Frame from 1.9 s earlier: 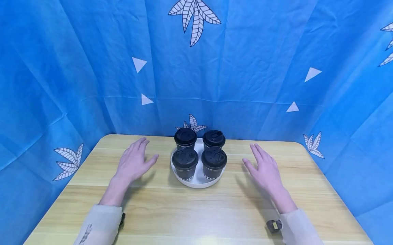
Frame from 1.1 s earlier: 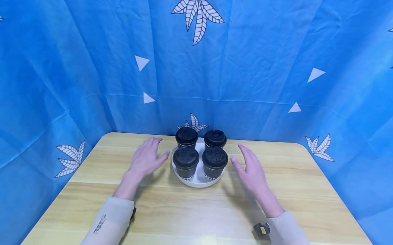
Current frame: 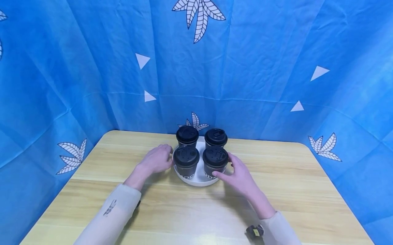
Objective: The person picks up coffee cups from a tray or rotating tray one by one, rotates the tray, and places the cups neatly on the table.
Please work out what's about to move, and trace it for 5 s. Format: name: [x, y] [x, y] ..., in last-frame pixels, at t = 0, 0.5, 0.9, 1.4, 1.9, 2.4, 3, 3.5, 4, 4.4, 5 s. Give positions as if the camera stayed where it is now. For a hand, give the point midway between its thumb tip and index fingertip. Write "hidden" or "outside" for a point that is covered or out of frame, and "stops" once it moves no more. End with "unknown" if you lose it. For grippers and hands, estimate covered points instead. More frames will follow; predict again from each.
black lidded coffee cup: [216, 161] [215, 162] [215, 162] [216, 162] [216, 161] [220, 158] [231, 152] [241, 149] [254, 146] [263, 146] [272, 149]
right hand: [217, 162] [213, 165] [213, 165] [213, 165] [213, 164] [217, 161] [227, 154] [238, 151] [250, 147] [260, 147] [271, 151]

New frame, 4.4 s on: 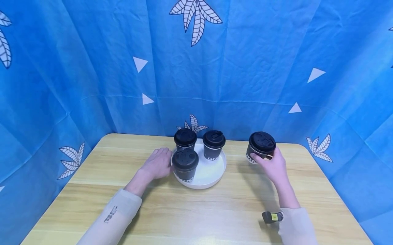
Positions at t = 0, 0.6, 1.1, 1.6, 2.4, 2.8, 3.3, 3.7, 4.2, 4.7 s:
black lidded coffee cup: [260, 148] [270, 151] [278, 154] [283, 156] stops
right hand: [257, 149] [269, 152] [276, 156] [281, 157] [288, 152] [292, 147] [287, 140] [272, 139] [254, 144] [239, 152]

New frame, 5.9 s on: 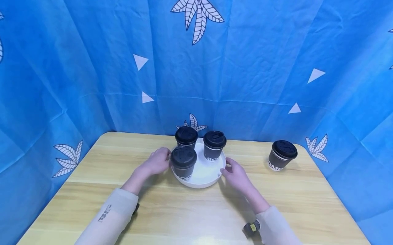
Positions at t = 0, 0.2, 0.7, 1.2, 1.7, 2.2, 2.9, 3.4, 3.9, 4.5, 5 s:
black lidded coffee cup: [214, 146] [215, 146] [216, 148] [217, 150] [217, 152] [217, 153] [217, 155] stops
black lidded coffee cup: [184, 162] [183, 162] [182, 160] [180, 157] [179, 156] [178, 153] stops
black lidded coffee cup: [186, 138] [187, 138] [189, 137] [192, 137] [193, 137] [195, 138] stops
right hand: [222, 164] [221, 165] [222, 165] [225, 158] [223, 160] [223, 162] [223, 163] [222, 159] [217, 156] [214, 158] [214, 159]

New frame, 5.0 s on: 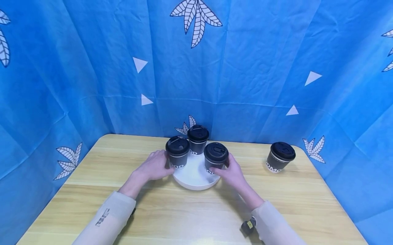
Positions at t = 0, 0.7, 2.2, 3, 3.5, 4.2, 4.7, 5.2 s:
black lidded coffee cup: [216, 158] [215, 158] [227, 151] [235, 150] [239, 150] [246, 150] [250, 151] [254, 152]
right hand: [213, 161] [213, 161] [224, 153] [232, 153] [236, 152] [243, 152] [247, 153] [251, 153]

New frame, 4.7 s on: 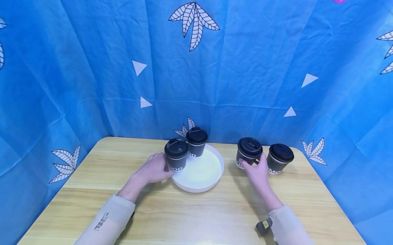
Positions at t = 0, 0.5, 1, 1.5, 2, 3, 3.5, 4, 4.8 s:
right hand: [245, 154] [250, 155] [252, 155] [253, 155] [254, 156] [260, 157] [245, 150] [229, 151] [221, 159]

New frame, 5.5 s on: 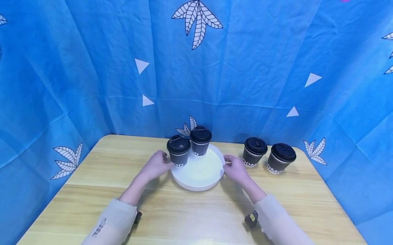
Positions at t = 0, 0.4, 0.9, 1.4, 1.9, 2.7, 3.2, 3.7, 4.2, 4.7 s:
black lidded coffee cup: [179, 151] [180, 149] [181, 147] [183, 145] [185, 143] [189, 141] [192, 140] [196, 139] [199, 139] [200, 140]
black lidded coffee cup: [201, 141] [202, 142] [205, 142] [208, 143] [210, 144] [213, 147] [215, 149] [216, 152] [217, 154] [217, 156]

